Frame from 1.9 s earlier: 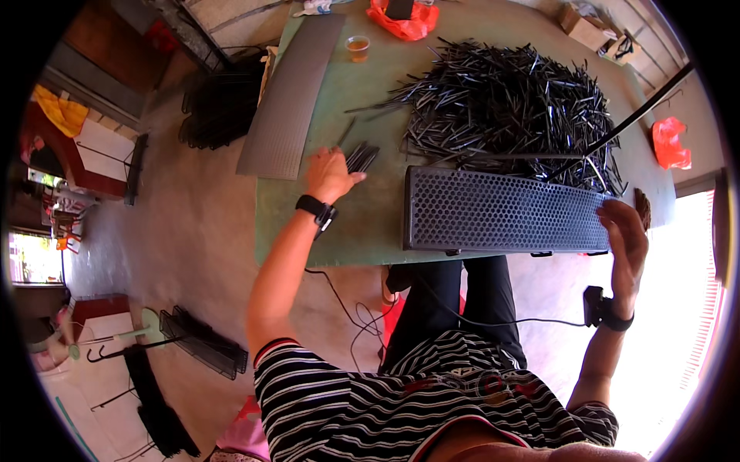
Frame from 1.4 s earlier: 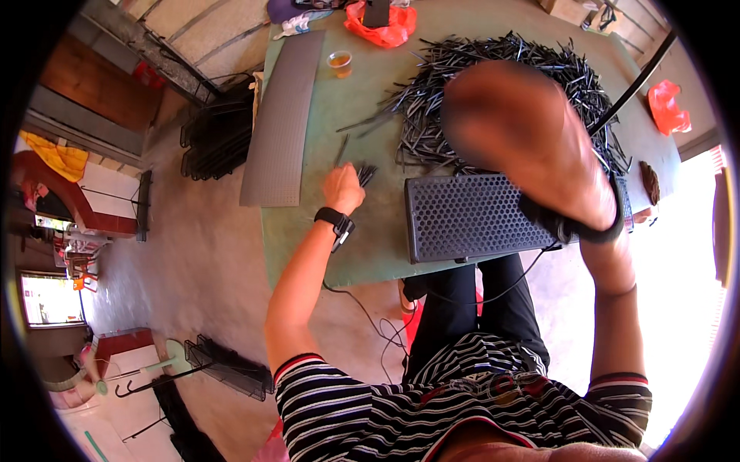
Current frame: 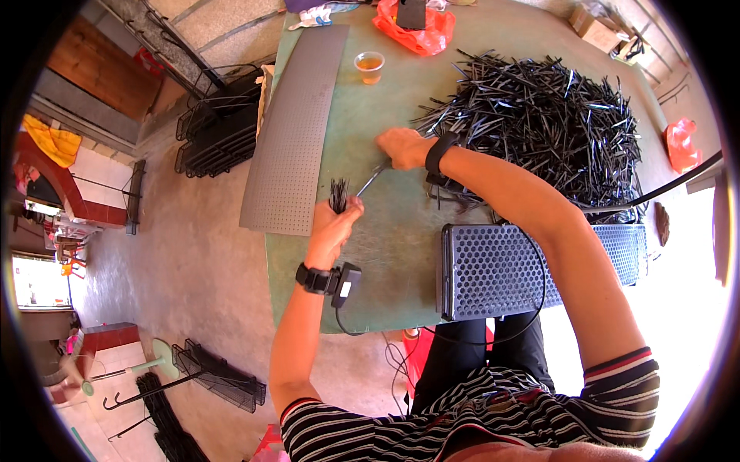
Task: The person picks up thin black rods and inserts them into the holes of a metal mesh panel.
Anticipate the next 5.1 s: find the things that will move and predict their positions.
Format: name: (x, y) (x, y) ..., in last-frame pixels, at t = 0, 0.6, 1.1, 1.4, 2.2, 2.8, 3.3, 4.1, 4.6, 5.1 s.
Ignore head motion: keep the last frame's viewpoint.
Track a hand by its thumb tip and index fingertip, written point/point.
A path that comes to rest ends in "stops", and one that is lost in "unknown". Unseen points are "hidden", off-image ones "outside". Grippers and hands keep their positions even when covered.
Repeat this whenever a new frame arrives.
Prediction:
bundle of thin black rods: (339, 199) (356, 189) (363, 202) (374, 190) (374, 191) (372, 190) (373, 188) (375, 188) (368, 189) (379, 195)
thin black rod: (370, 181) (383, 166) (384, 193) (385, 173) hidden hidden hidden hidden hidden hidden
left hand: (358, 209)/(356, 215) (371, 198)/(369, 193) (373, 188)/(383, 184) (380, 181)/(390, 175) (382, 180)/(389, 173) (376, 177)/(386, 169) (374, 178)/(383, 167) (379, 178)/(386, 168) (374, 179)/(379, 169) (381, 177)/(395, 173)
right hand: (396, 161)/(389, 152) (400, 164)/(397, 159) (400, 181)/(387, 178) (399, 177)/(387, 174) (424, 147)/(415, 139) (384, 153)/(389, 149) (443, 178)/(436, 175) (403, 151)/(402, 145) (431, 168)/(425, 159) (400, 189)/(385, 188)

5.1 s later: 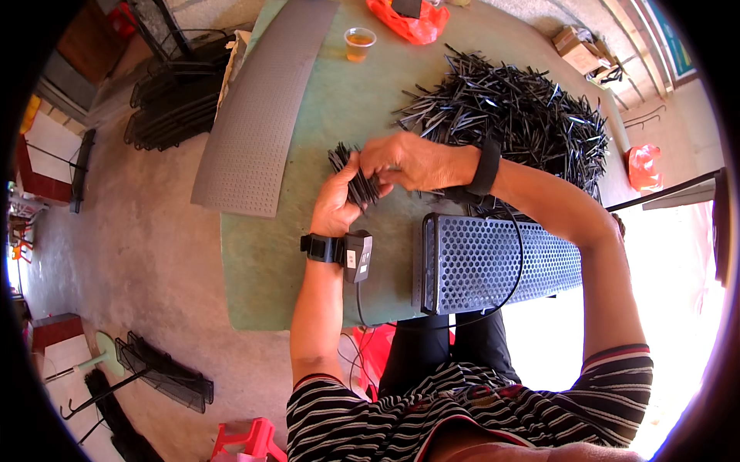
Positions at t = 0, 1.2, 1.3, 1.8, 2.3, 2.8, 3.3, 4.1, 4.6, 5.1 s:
right hand: (385, 171)/(369, 168) (403, 145)/(412, 147) (391, 139)/(397, 141) (389, 158)/(378, 147) (412, 127)/(404, 114) (393, 132)/(394, 126) (374, 147)/(382, 150) (376, 132)/(378, 135) (378, 163)/(370, 159) (386, 148)/(400, 150)

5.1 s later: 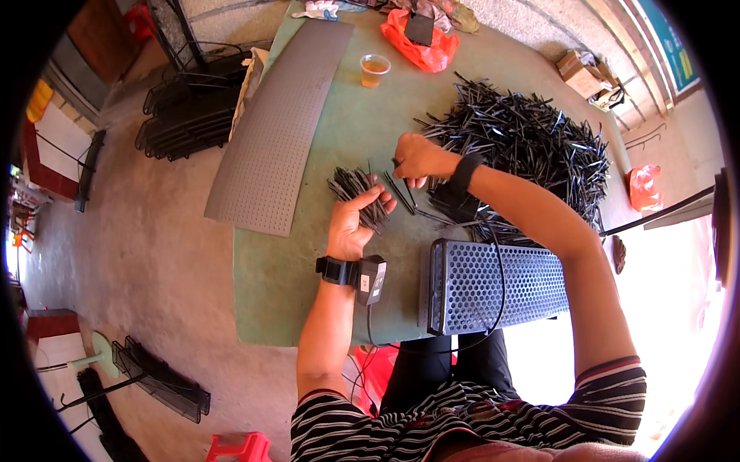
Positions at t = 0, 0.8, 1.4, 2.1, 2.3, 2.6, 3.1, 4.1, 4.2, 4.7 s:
bundle of thin black rods: (361, 196) (360, 197) (359, 197) (346, 197) (347, 196) (349, 197) (362, 196) (356, 196) (356, 197) (349, 196)
left hand: (375, 188)/(374, 179) (373, 185)/(373, 174) (367, 187)/(366, 173) (353, 180)/(350, 177) (356, 182)/(355, 172) (359, 182)/(360, 172) (370, 184)/(376, 174) (365, 182)/(367, 172) (365, 182)/(366, 172) (357, 182)/(358, 171)
right hand: (397, 175)/(410, 177) (429, 188)/(433, 173) (412, 162)/(417, 155) (402, 178)/(421, 177) (405, 177)/(417, 176) (411, 167)/(418, 169) (376, 179)/(378, 181) (388, 192)/(394, 192) (391, 188)/(395, 187) (402, 197)/(397, 196)

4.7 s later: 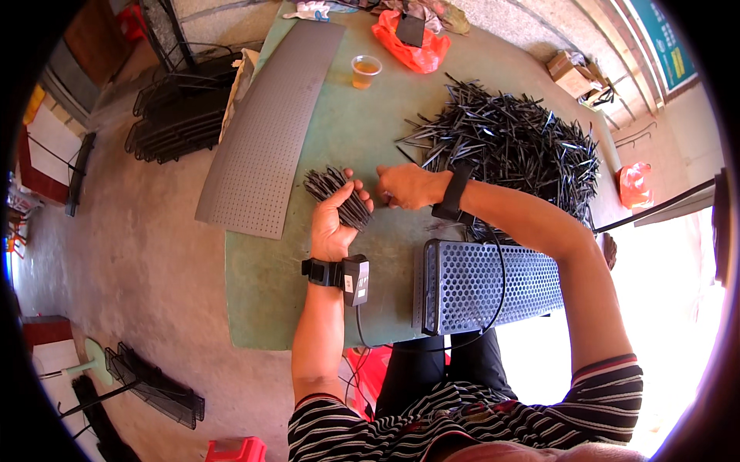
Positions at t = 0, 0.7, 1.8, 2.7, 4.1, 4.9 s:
left hand: (348, 183)/(348, 173) (350, 186)/(350, 176) (356, 184)/(356, 177) (356, 184)/(362, 173) (363, 191)/(362, 177) (354, 187)/(353, 172)
right hand: (392, 198)/(388, 197) (413, 161)/(414, 152) (422, 155)/(422, 149) (365, 165)/(372, 168) (417, 152)/(417, 150) (396, 170)/(404, 172)

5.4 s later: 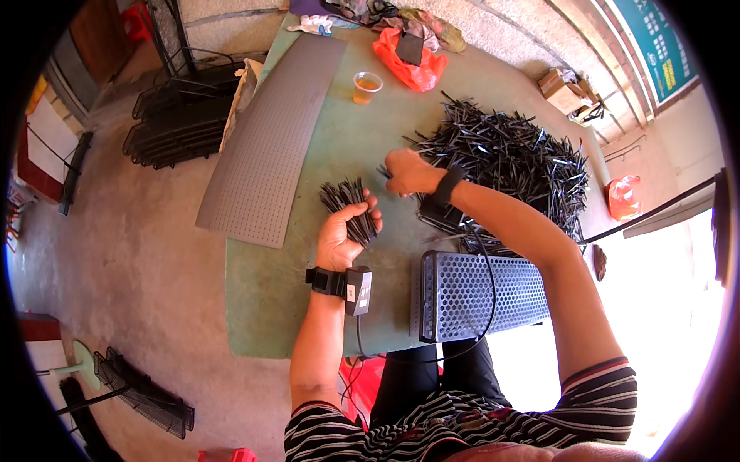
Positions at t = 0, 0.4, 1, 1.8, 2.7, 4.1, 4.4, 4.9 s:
bundle of thin black rods: (350, 210) (350, 210) (350, 210) (348, 208) (350, 209) (447, 377) (463, 384) outside
left hand: (363, 205)/(366, 194) (359, 199)/(364, 192) (363, 204)/(362, 191) (360, 201)/(360, 189) (362, 203)/(366, 195) (480, 364)/(463, 345) (471, 372)/(464, 357) outside/(457, 427)
right hand: (394, 185)/(396, 183) (415, 173)/(402, 164) (415, 194)/(431, 193) (415, 172)/(417, 171) (378, 209)/(392, 208) (481, 351)/(444, 352) (500, 384)/(465, 371) (655, 267)/(658, 257)

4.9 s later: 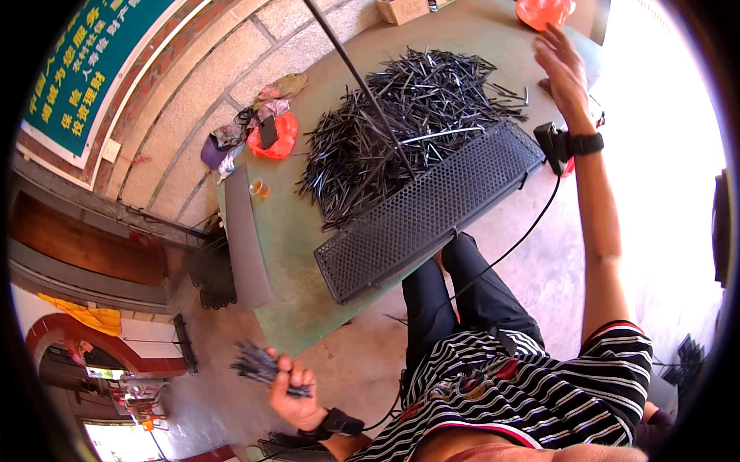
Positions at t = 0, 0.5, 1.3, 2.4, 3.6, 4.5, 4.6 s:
bundle of thin black rods: (268, 370) (303, 310) (304, 302) (304, 311) stops
left hand: (284, 375)/(271, 348) (312, 315)/(308, 294) (312, 304)/(308, 290) (311, 313)/(307, 299) stops
right hand: (536, 49)/(541, 31) (442, 122)/(419, 82) (443, 145)/(388, 126) (413, 153)/(368, 125) (415, 165)/(374, 166) (383, 162)/(371, 173) (374, 160)/(361, 172)

